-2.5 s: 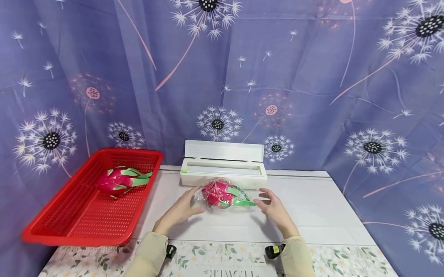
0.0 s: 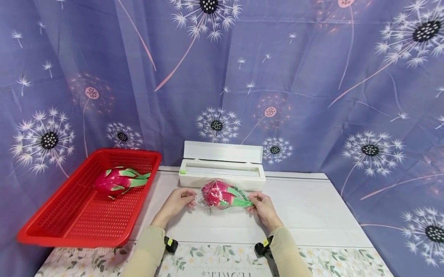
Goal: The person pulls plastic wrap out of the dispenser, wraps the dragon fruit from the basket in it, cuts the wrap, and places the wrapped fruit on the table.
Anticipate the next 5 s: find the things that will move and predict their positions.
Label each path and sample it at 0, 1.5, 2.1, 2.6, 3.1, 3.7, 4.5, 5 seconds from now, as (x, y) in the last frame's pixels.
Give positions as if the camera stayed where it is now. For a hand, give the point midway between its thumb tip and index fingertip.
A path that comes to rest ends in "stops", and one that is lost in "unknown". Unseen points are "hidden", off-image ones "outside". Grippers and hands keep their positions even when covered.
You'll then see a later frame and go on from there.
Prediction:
left hand: (198, 197) (205, 186) (215, 179) (210, 177) (210, 182) (209, 182) (209, 184) (212, 184)
right hand: (251, 198) (247, 187) (233, 184) (247, 181) (249, 196) (252, 199) (247, 198) (247, 200)

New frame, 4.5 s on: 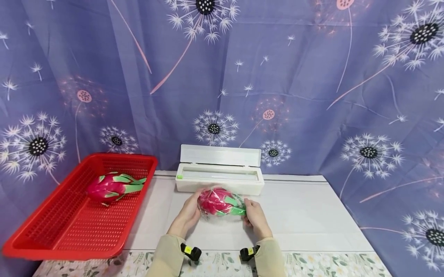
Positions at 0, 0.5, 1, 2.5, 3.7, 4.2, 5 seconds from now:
plastic-wrapped dragon fruit: (221, 202) (222, 206) (224, 207) (227, 208) (227, 211) (224, 205) (224, 206)
left hand: (207, 189) (210, 188) (212, 189) (225, 190) (212, 196) (208, 196) (213, 202)
right hand: (245, 202) (246, 204) (248, 210) (238, 189) (252, 214) (255, 213) (255, 208)

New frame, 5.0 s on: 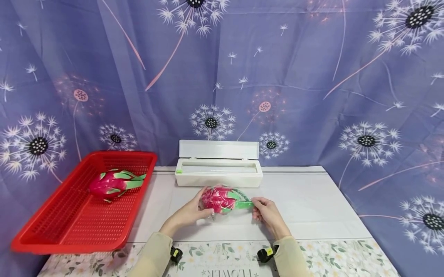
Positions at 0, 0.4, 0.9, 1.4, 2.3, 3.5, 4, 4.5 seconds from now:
plastic-wrapped dragon fruit: (223, 199) (223, 199) (223, 200) (223, 199) (222, 201) (224, 201) (225, 200) (243, 194)
left hand: (211, 196) (210, 199) (204, 204) (208, 198) (204, 198) (207, 197) (214, 195) (232, 189)
right hand: (253, 201) (253, 201) (253, 201) (253, 201) (254, 199) (254, 201) (255, 200) (273, 192)

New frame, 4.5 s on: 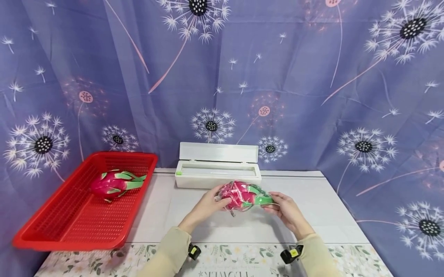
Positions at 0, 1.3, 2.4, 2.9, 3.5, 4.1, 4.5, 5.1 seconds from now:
plastic-wrapped dragon fruit: (241, 195) (293, 182) (292, 188) (298, 194) stops
left hand: (231, 191) (285, 181) (279, 186) (247, 185) (211, 178) (196, 171) (195, 172) (191, 171)
right hand: (271, 195) (319, 184) (327, 181) (314, 165) (269, 160) (245, 167) (246, 168) (249, 171)

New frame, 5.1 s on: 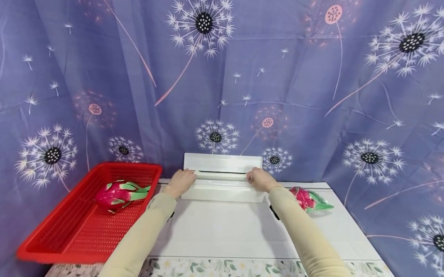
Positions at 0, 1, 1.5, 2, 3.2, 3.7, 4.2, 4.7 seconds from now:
clear plastic wrap sheet: (221, 180) (222, 180) (222, 177) (222, 174) (223, 166) (224, 164) (224, 161) (223, 158)
left hand: (195, 181) (188, 177) (189, 173) (188, 168) (186, 153) (187, 147) (186, 141) (185, 135)
right hand: (253, 182) (258, 178) (258, 175) (261, 169) (265, 154) (269, 150) (271, 144) (273, 140)

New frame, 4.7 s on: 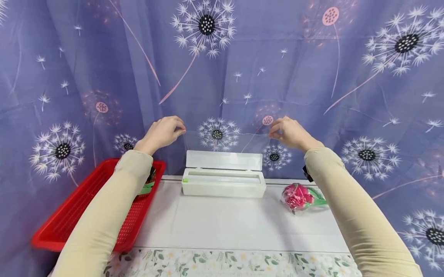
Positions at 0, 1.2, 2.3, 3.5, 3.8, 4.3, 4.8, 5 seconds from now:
clear plastic wrap sheet: (225, 155) (226, 146) (228, 133) (227, 132) (227, 137) (228, 151) (231, 177) (230, 190)
left hand: (188, 132) (188, 114) (182, 95) (179, 90) (178, 99) (175, 136) (174, 178) (173, 200)
right hand: (273, 137) (281, 122) (283, 97) (286, 95) (287, 111) (292, 143) (306, 182) (305, 201)

